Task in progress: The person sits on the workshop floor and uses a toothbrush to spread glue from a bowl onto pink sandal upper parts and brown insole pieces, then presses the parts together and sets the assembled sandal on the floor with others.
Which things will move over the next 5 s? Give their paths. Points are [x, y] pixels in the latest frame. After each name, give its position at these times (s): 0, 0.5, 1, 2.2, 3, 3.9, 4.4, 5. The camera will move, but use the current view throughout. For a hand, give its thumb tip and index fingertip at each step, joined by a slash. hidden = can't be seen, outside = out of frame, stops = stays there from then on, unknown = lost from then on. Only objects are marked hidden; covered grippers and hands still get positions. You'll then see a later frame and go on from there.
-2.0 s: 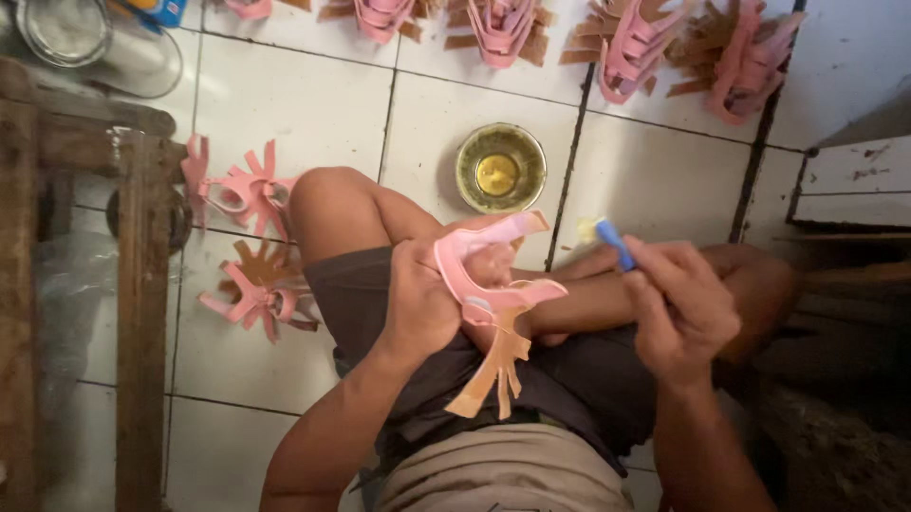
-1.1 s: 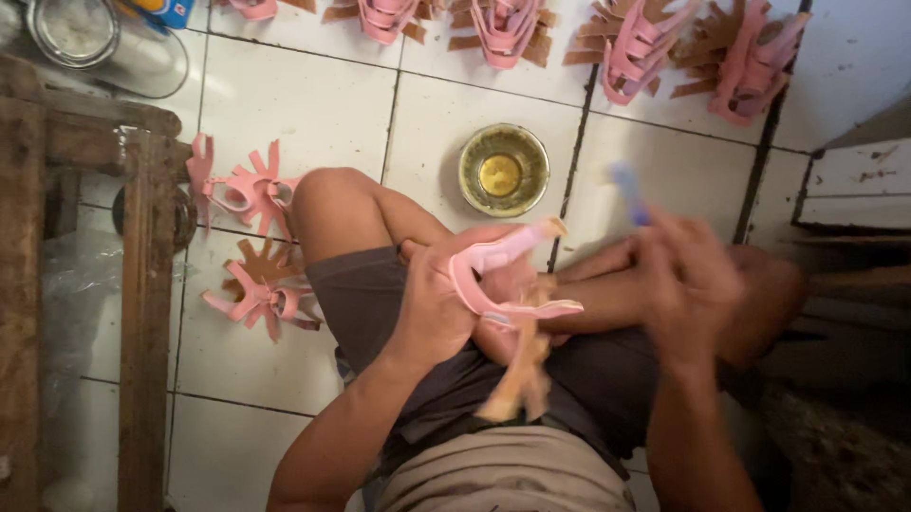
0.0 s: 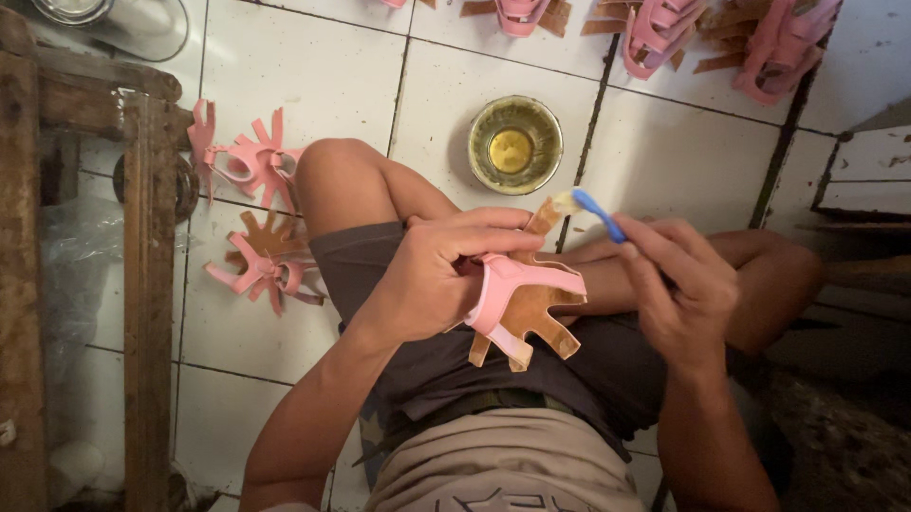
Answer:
blue toothbrush: [601, 218] [591, 234] [661, 234] [670, 231] [613, 254] [652, 256] [604, 262] [640, 237]
pink sandal upper with brown lining: [521, 296] [525, 302] [524, 299] [548, 336] [534, 298] [530, 288] [516, 295] [513, 282]
left hand: [517, 284]/[539, 237] [519, 288]/[545, 244] [524, 293]/[552, 260] [558, 322]/[581, 298] [539, 301]/[559, 254] [534, 299]/[556, 256] [524, 289]/[542, 261] [514, 275]/[533, 251]
right hand: [630, 242]/[629, 215] [623, 256]/[620, 230] [620, 271]/[625, 239] [646, 282]/[618, 304] [643, 273]/[641, 243] [673, 270]/[674, 244] [634, 274]/[629, 253] [613, 266]/[612, 238]

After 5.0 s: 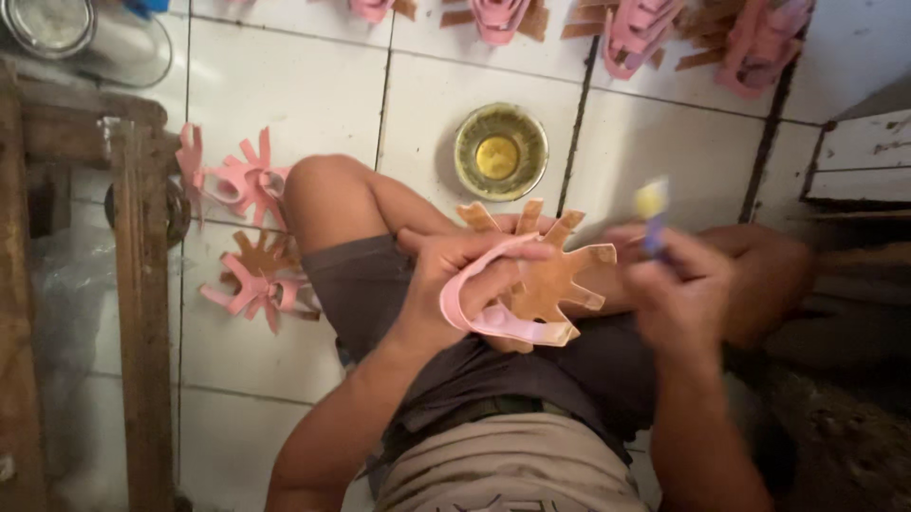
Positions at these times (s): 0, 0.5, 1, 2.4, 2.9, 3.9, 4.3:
blue toothbrush: [653, 228] [617, 206] [585, 195] [582, 204] [568, 207] [496, 140] [548, 142]
pink sandal upper with brown lining: [524, 282] [513, 316] [471, 313] [458, 264] [439, 237] [399, 224] [372, 209]
left hand: [525, 274]/[543, 248] [455, 304]/[493, 285] [472, 333]/[487, 292] [478, 266]/[495, 216] [455, 235]/[464, 187] [414, 221]/[416, 198] [387, 208]/[391, 194]
right hand: [627, 259]/[624, 230] [580, 246]/[575, 247] [541, 224]/[538, 230] [603, 230]/[594, 203] [598, 226]/[587, 201] [498, 141]/[501, 131] [550, 142]/[558, 142]

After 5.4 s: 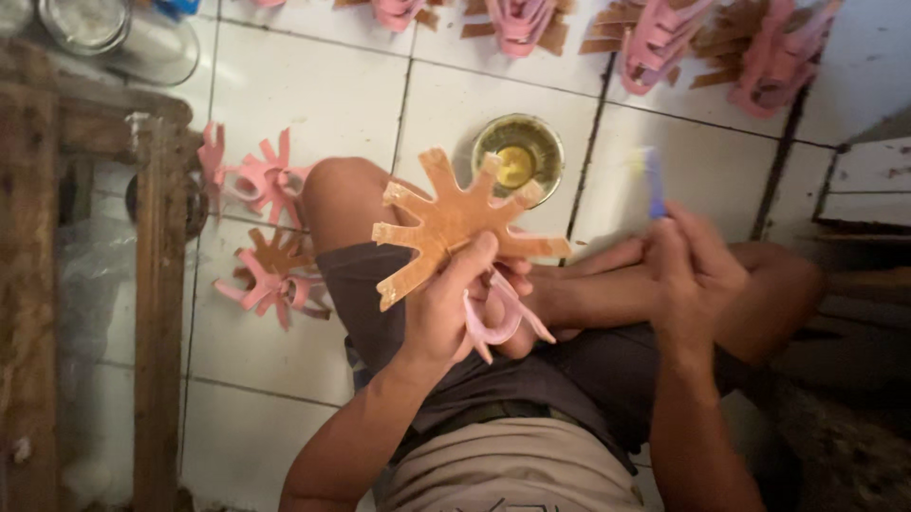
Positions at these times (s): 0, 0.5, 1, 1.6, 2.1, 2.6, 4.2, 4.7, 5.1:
blue toothbrush: [653, 189] [616, 248] [627, 207] [581, 252] [582, 249] [708, 241] hidden hidden hidden
pink sandal upper with brown lining: [467, 245] [469, 249] [470, 242] [444, 236] [445, 231] [460, 213] hidden hidden outside
left hand: [483, 241]/[502, 234] [483, 235]/[510, 242] [485, 238]/[511, 242] [520, 251]/[504, 242] [519, 244]/[503, 233] [513, 231]/[516, 222] [621, 151]/[627, 133] stops
right hand: [661, 222]/[662, 200] [626, 267]/[621, 243] [649, 245]/[645, 226] [603, 282]/[599, 259] [613, 270]/[607, 245] [666, 238]/[665, 227] unknown

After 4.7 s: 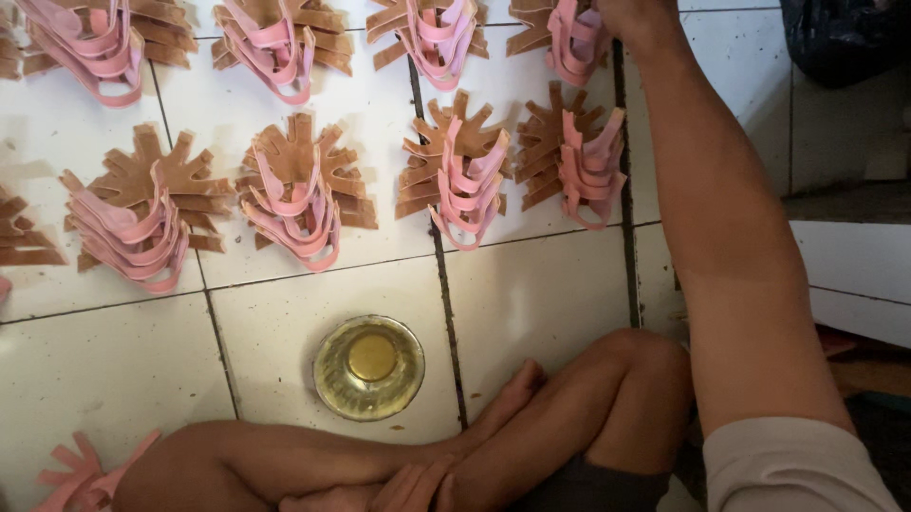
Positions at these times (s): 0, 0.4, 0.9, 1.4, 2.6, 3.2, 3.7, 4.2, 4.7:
blue toothbrush: hidden hidden [603, 488] outside outside outside outside outside outside
pink sandal upper with brown lining: [78, 484] [78, 484] [78, 484] [78, 484] [405, 401] [457, 486] [452, 494] [435, 479] [341, 458]
left hand: [453, 465]/[453, 445] [450, 473]/[451, 455] outside outside outside outside outside outside outside

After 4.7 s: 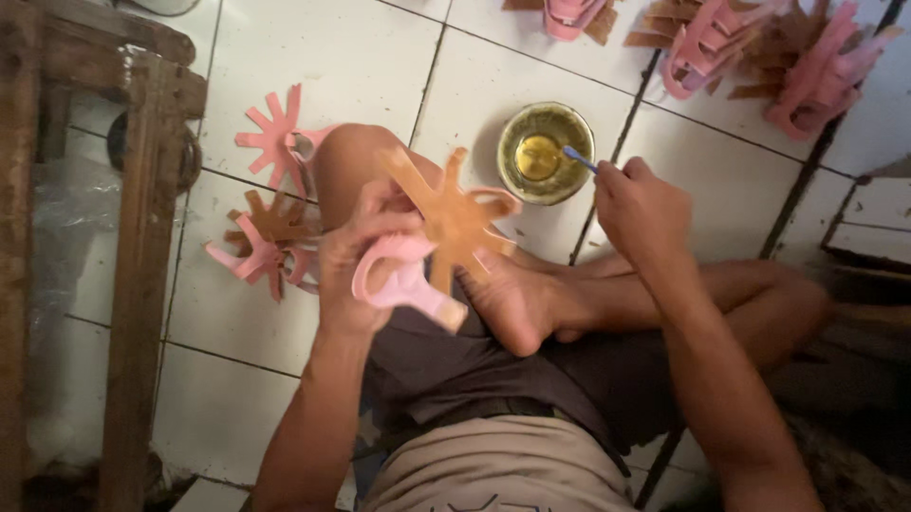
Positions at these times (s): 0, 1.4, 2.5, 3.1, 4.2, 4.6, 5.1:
blue toothbrush: [581, 161] [652, 252] [676, 272] [774, 253] [635, 215] [753, 227] [750, 206]
pink sandal upper with brown lining: [434, 242] [541, 310] [539, 304] [547, 294] [543, 297] [547, 279] [569, 290]
left hand: [419, 256]/[419, 232] [552, 310]/[603, 287] [592, 300]/[622, 269] [596, 307]/[640, 275] [606, 336]/[627, 263] [612, 280]/[636, 237] [627, 281]/[652, 260]
right hand: [591, 169]/[595, 169] [689, 280]/[688, 256] [706, 290]/[712, 263] [761, 281]/[755, 257] [674, 243]/[680, 220] [700, 251]/[716, 228] [694, 246]/[669, 253]

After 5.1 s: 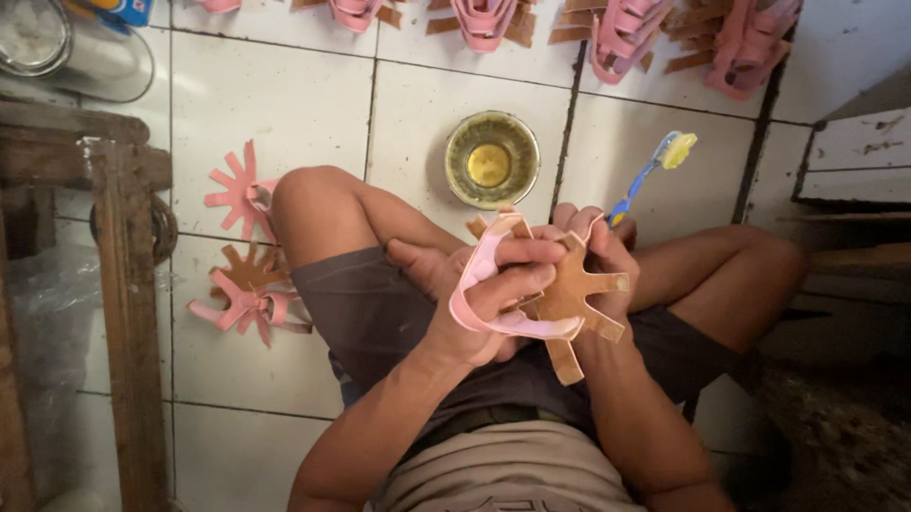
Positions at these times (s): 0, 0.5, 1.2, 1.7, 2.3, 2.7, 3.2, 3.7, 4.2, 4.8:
blue toothbrush: [639, 182] [605, 222] [629, 177] [640, 197] [594, 214] [563, 240] [576, 246] [593, 202] [560, 237] [550, 183]
pink sandal upper with brown lining: [541, 287] [507, 274] [512, 275] [522, 278] [481, 285] [476, 284] [477, 281] [475, 276] [461, 269] [445, 251]
left hand: [535, 274]/[555, 250] [514, 265]/[528, 240] [519, 271]/[534, 244] [447, 263]/[483, 240] [504, 291]/[520, 260] [498, 289]/[516, 238] [495, 283]/[515, 234] [496, 280]/[508, 242] [487, 264]/[493, 237] [459, 257]/[463, 206]
right hand: [598, 229]/[580, 240] [631, 245]/[625, 215] [640, 224]/[635, 198] [599, 227]/[595, 227] [600, 246]/[584, 220] [590, 262]/[582, 238] [604, 258]/[598, 231] [612, 237]/[606, 211] [588, 259]/[581, 237] [564, 206]/[560, 186]

